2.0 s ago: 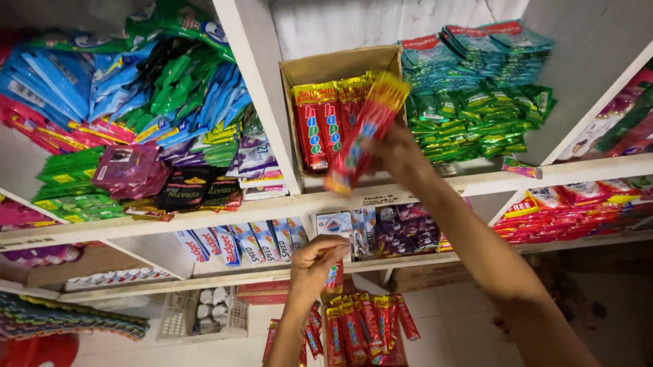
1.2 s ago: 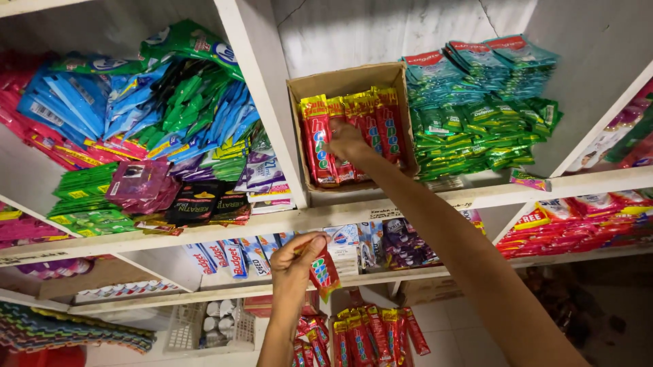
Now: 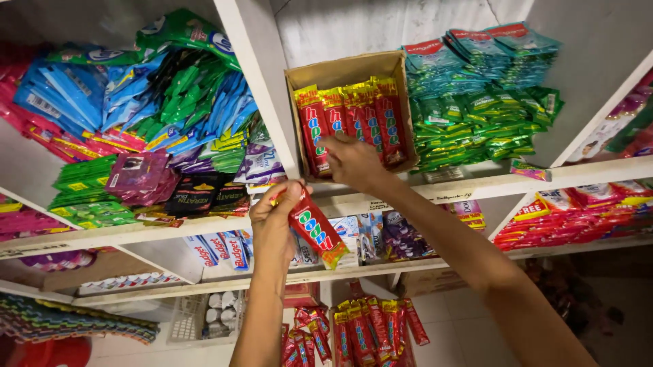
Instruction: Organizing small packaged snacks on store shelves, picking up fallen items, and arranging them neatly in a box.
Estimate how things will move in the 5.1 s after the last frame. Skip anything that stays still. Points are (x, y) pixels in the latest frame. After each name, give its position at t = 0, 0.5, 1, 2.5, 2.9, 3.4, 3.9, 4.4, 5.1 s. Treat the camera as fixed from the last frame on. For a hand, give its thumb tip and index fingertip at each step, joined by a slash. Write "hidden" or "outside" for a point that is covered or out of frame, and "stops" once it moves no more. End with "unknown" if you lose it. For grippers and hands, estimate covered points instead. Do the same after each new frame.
red Hapee toothpaste sachet: (314, 226) (303, 214) (312, 188) (407, 139) (393, 112) (361, 119) stops
left hand: (294, 187)/(298, 182) (271, 174)/(276, 172) (260, 188)/(267, 180) (346, 160)/(347, 151) (339, 161)/(347, 153) (342, 174)/(339, 165) (345, 170)/(336, 141) (338, 168)/(336, 145) (339, 170)/(335, 143)
right hand: (328, 164)/(317, 143) (336, 256)/(329, 249) (363, 181)/(369, 184) (404, 161)/(399, 150) (387, 132)/(388, 121) (361, 138)/(361, 123) (345, 143)/(350, 126) (353, 167)/(359, 156) (350, 166)/(350, 155)

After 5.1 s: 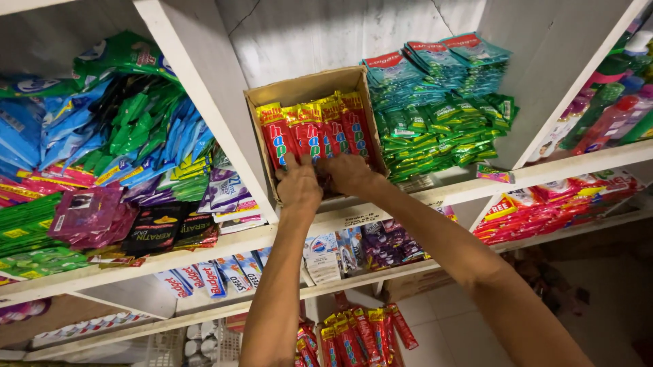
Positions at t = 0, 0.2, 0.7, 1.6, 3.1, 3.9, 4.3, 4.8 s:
red Hapee toothpaste sachet: (335, 136) (336, 135) (332, 122) (337, 132) (343, 134) (328, 143) hidden hidden
left hand: (314, 189)/(307, 161) (308, 185)/(316, 154) (311, 187)/(313, 153) (311, 191)/(314, 155) (318, 188)/(309, 158) (320, 212)/(314, 188) (297, 225)/(294, 220) (300, 311)/(301, 309)
right hand: (326, 183)/(324, 172) (329, 172)/(328, 165) (328, 150)/(326, 133) (332, 184)/(339, 173) (331, 180)/(331, 160) (317, 182)/(329, 156) (350, 176)/(353, 176) (345, 229)/(350, 227)

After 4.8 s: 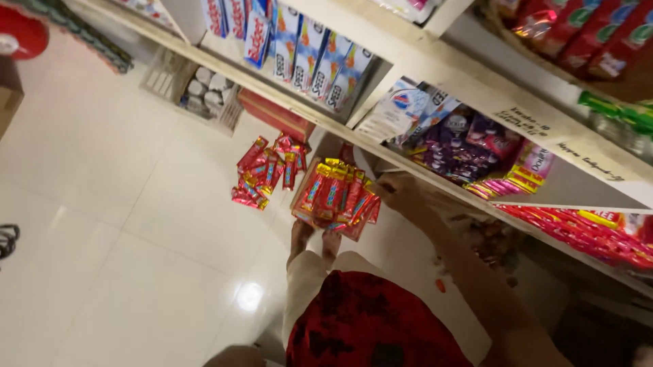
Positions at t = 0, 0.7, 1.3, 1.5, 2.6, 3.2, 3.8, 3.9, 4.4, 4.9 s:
strip of red toothpaste sachets: (253, 186) (253, 186) (253, 186) (253, 186) (298, 220) (300, 213) (286, 238) (287, 240) (280, 263) (268, 303)
left hand: (319, 249)/(319, 248) (283, 210)/(282, 213) (241, 237)/(266, 228) (275, 229)/(281, 223) (300, 243)/(301, 235) (281, 234)/(278, 225) (263, 257)/(262, 235) (256, 259)/(254, 234) (234, 259)/(229, 237) (211, 311)/(206, 301)
right hand: (372, 186)/(378, 185) (362, 225)/(364, 226) (361, 245)/(357, 243) (363, 253)/(356, 250) (341, 258)/(342, 258) (344, 265)/(342, 262) (337, 263)/(334, 260) (331, 268)/(327, 252) (311, 275)/(310, 265) (316, 314)/(305, 310)

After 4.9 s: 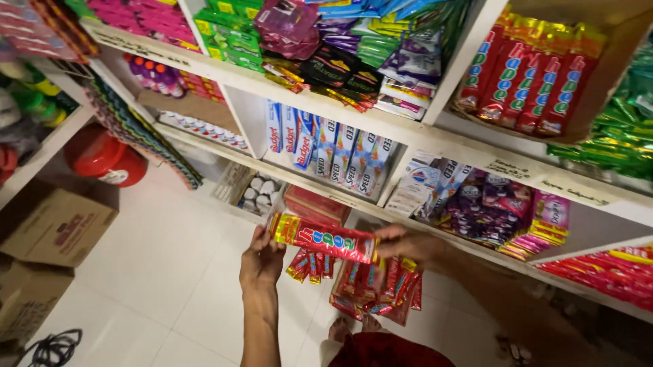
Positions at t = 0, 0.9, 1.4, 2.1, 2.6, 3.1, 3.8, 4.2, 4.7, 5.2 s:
strip of red toothpaste sachets: (318, 243) (310, 284) (366, 280) (484, 323) (581, 312) outside (543, 262) (531, 248) (518, 233) (501, 230)
red Hapee toothpaste sachet: hidden (354, 221) (381, 220) (411, 225) (447, 226) (471, 217) (469, 205) (469, 202) (476, 195) (469, 149)
left hand: (267, 235)/(262, 226) (334, 241)/(318, 208) (366, 248)/(372, 235) (388, 246)/(392, 244) (413, 235)/(414, 244) (427, 229)/(429, 237) (434, 228)/(437, 222) (428, 218)/(430, 215) (415, 213)/(416, 213) (437, 203)/(443, 195)
right hand: (376, 258)/(359, 254) (351, 233)/(346, 232) (385, 235)/(378, 226) (403, 232)/(392, 231) (435, 238)/(431, 233) (475, 243)/(458, 231) (453, 228)/(450, 214) (462, 221)/(452, 211) (469, 209)/(464, 202) (471, 127)/(464, 124)

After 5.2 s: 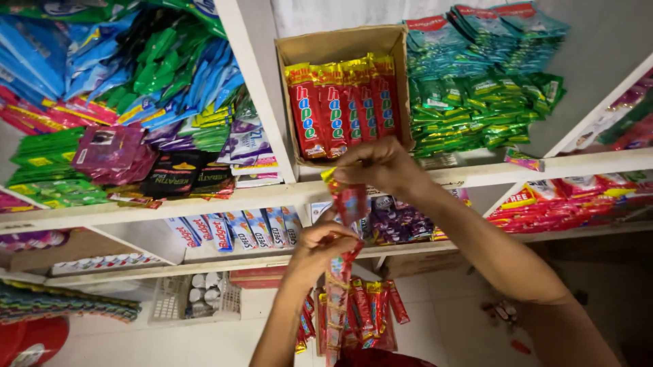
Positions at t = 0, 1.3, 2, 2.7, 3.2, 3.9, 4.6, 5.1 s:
strip of red toothpaste sachets: (336, 298) (349, 296) (355, 290) (355, 289) (354, 285) (353, 279) (356, 279) (349, 281)
red Hapee toothpaste sachet: (348, 196) (386, 88) (360, 112) (358, 112) stops
left hand: (351, 244)/(353, 235) (361, 235)/(362, 227) (365, 234)/(365, 226) (365, 232)/(366, 226) (363, 229)/(364, 222) (359, 215)/(361, 207) (362, 216)/(362, 208) (352, 215)/(352, 208)
right hand: (341, 177)/(336, 176) (377, 111)/(381, 110) (366, 128)/(368, 113) (340, 164)/(352, 146) (343, 154)/(351, 140) (333, 157)/(328, 143) (319, 160)/(315, 139) (310, 160)/(308, 142)

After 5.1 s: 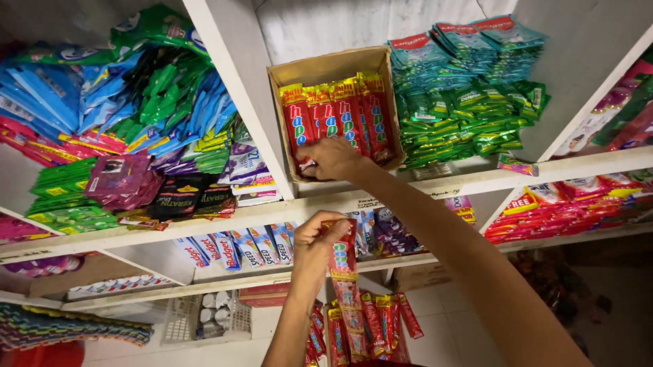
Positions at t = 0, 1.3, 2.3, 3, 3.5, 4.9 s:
strip of red toothpaste sachets: (347, 291) (334, 299) (315, 301) (312, 304) (309, 299) (306, 288)
red Hapee toothpaste sachet: hidden (317, 196) (311, 249) (344, 274) (357, 253) (350, 249)
left hand: (347, 225)/(346, 219) (299, 239)/(306, 212) (309, 265)/(316, 251) (324, 283)/(330, 280) (317, 274)/(327, 272) (320, 272)/(325, 274)
right hand: (306, 174)/(303, 157) (326, 267)/(330, 263) (326, 255)/(319, 253) (327, 274)/(319, 263) (320, 269)/(330, 266) (334, 271)/(339, 267)

